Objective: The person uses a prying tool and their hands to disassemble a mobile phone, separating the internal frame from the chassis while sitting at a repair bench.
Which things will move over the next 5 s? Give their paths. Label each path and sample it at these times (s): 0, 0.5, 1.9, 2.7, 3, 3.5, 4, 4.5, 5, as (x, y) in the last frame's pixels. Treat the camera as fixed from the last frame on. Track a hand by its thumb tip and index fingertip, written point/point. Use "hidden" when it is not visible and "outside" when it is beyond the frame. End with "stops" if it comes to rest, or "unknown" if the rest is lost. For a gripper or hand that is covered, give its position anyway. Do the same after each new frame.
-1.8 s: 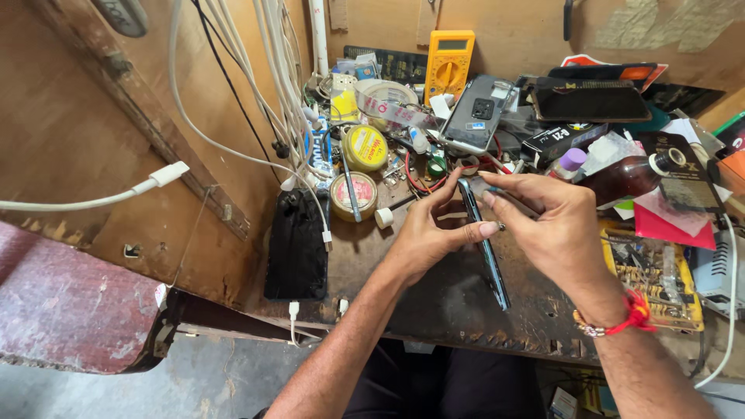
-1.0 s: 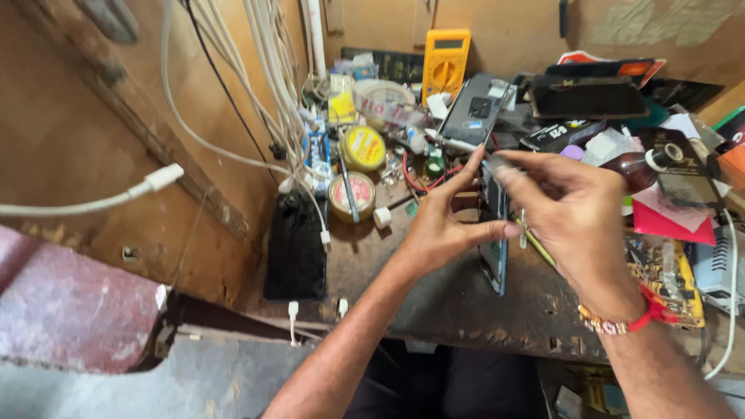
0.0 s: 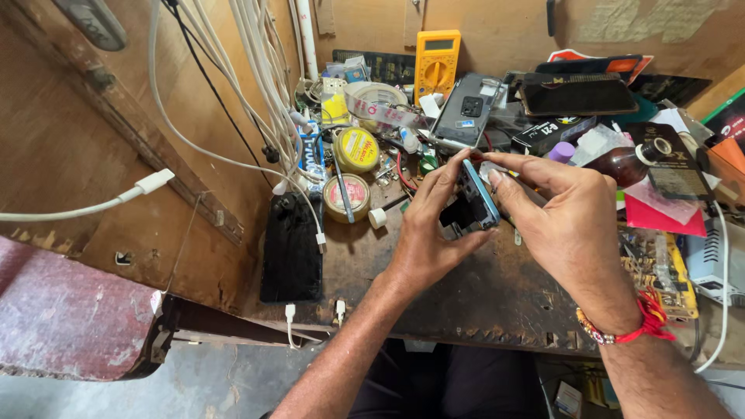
opened smartphone with light blue frame: (473, 203) (472, 201) (483, 202) (490, 203) (494, 202) (498, 195) (510, 191) (500, 206) (486, 216)
thin metal prying tool: (512, 183) (510, 183) (527, 194) (526, 198) (529, 193) (540, 201) (553, 194) (537, 204) (525, 214)
left hand: (491, 234)/(463, 148) (491, 235)/(461, 145) (491, 240)/(479, 140) (503, 241)/(489, 141) (508, 243)/(494, 139) (505, 229)/(484, 133) (513, 224)/(493, 139) (501, 237)/(484, 159) (491, 247)/(472, 174)
right hand: (494, 175)/(491, 154) (492, 174)/(489, 152) (507, 192)/(505, 166) (529, 195)/(511, 183) (522, 193)/(518, 173) (533, 182)/(518, 168) (543, 174)/(537, 170) (537, 191)/(525, 191) (521, 201)/(513, 196)

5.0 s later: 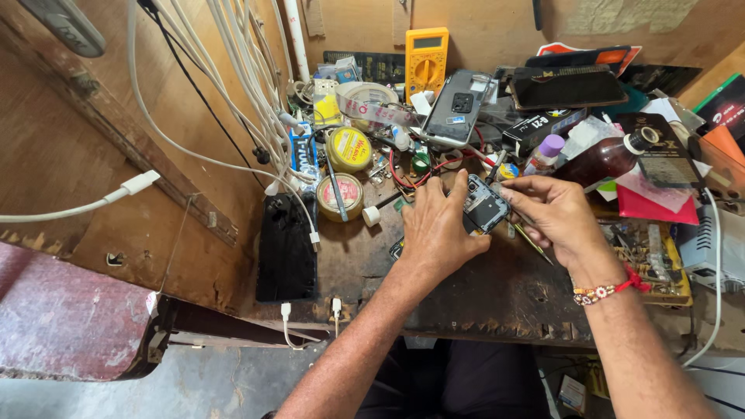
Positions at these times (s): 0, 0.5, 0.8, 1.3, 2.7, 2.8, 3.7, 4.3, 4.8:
opened smartphone with light blue frame: (475, 209) (468, 212) (461, 214) (450, 223) (454, 203) (454, 202) (448, 199) (449, 202) (455, 202)
thin metal prying tool: (513, 207) (527, 205) (534, 209) hidden hidden hidden hidden hidden hidden
left hand: (481, 241)/(460, 169) (474, 242)/(450, 173) (475, 234)/(440, 171) (478, 218)/(448, 173) (437, 217)/(457, 185) (440, 220)/(457, 185) (460, 217)/(433, 178) (468, 237)/(434, 182) (473, 238)/(436, 182)
right hand: (509, 194)/(501, 189) (524, 185)/(517, 184) (529, 201)/(528, 199) (532, 217)/(534, 201) (503, 249)/(489, 236) (507, 244)/(488, 228) (477, 251)/(480, 229) (479, 252)/(505, 217) (484, 255)/(507, 222)

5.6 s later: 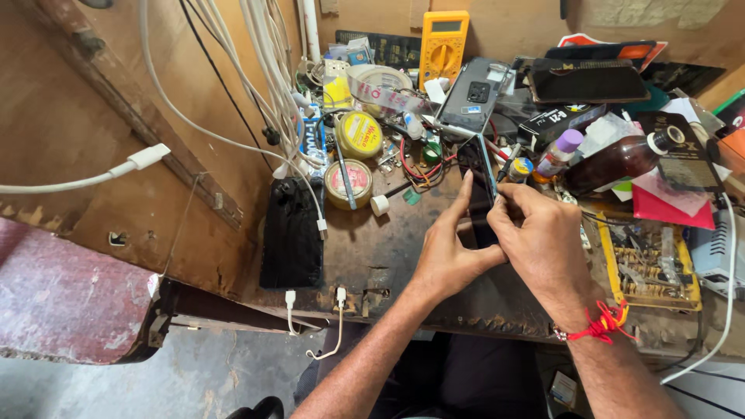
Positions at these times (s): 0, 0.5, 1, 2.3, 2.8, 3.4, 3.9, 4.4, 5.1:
opened smartphone with light blue frame: (482, 192) (477, 191) (465, 190) (477, 199) (480, 202) (478, 209) (482, 213) stops
left hand: (509, 247)/(467, 170) (503, 248)/(460, 171) (481, 228)/(462, 171) (465, 237)/(483, 188) (453, 228)/(481, 180) (457, 219)/(482, 193) (451, 228)/(485, 191) (454, 236)/(488, 189) (450, 217)/(493, 189)
right hand: (497, 200)/(500, 185) (492, 199)/(496, 184) (511, 226)/(516, 206) (504, 255)/(507, 237) (510, 254)/(511, 239) (504, 265)/(509, 251) (542, 243)/(544, 223) (528, 194)/(519, 182) (512, 184)/(506, 171)

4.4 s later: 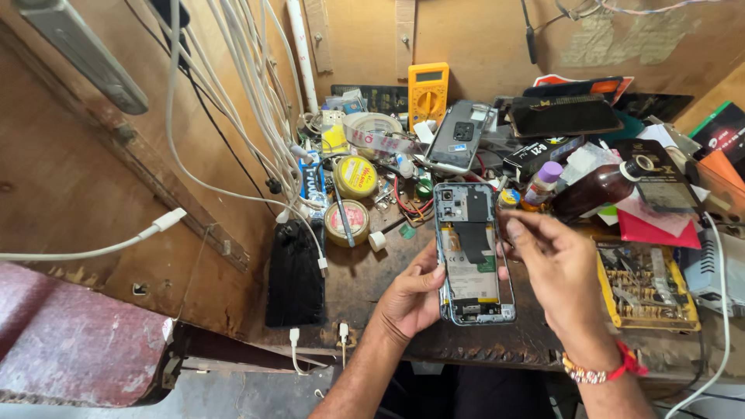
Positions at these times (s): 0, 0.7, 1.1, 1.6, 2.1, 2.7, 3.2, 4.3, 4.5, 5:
opened smartphone with light blue frame: (473, 253) (473, 251) (475, 252) (475, 255) (477, 258) (471, 263) (460, 254) (462, 259) (464, 256) (472, 232)
left hand: (444, 272)/(475, 225) (440, 254)/(479, 225) (442, 252)/(479, 225) (442, 251)/(482, 226) (444, 256)/(484, 228) (442, 256)/(480, 235) (432, 246)/(471, 230) (440, 252)/(468, 232) (443, 250)/(469, 231) (451, 228)/(474, 206)
right hand: (513, 228)/(504, 217) (498, 219)/(492, 207) (502, 218)/(496, 207) (507, 224)/(501, 213) (510, 227)/(507, 213) (489, 207)/(487, 203) (489, 196)/(487, 193) (475, 213)/(485, 202) (476, 212)/(486, 197) (485, 187)/(498, 174)

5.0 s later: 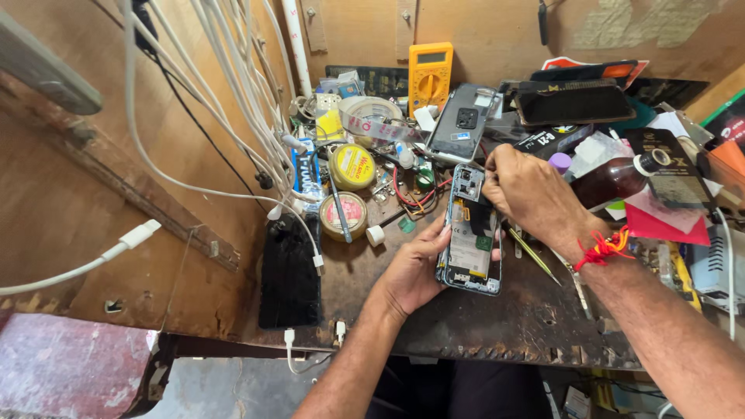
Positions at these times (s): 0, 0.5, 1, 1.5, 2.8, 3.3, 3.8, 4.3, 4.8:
left hand: (449, 227)/(473, 203) (430, 227)/(472, 204) (429, 224)/(471, 201) (430, 223)/(473, 202) (423, 221)/(467, 200) (421, 217)/(467, 205) (437, 229)/(467, 205) (446, 230)/(454, 203) (457, 235)/(445, 197)
right hand: (485, 182)/(499, 168) (523, 137)/(523, 133) (493, 161)/(492, 163) (484, 164)/(489, 160) (506, 205)/(498, 202) (501, 207)/(490, 201) (508, 212)/(504, 204) (449, 285)/(467, 252) (470, 284)/(480, 263)

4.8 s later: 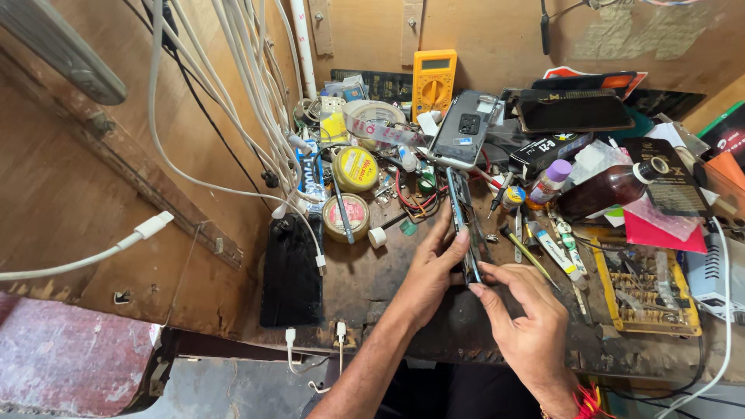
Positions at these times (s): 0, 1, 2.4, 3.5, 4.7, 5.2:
opened smartphone with light blue frame: (463, 227) (470, 218) (483, 214) (487, 221) (486, 228) (486, 229)
left hand: (463, 236)/(451, 198) (505, 252)/(450, 191) (504, 257)/(469, 189) (500, 264)/(463, 189) (492, 264)/(460, 194) (493, 265)/(460, 194)
right hand: (476, 285)/(487, 264) (503, 210)/(505, 188) (506, 192)/(503, 164) (522, 210)/(517, 179) (511, 214)/(493, 178) (499, 213)/(491, 185)

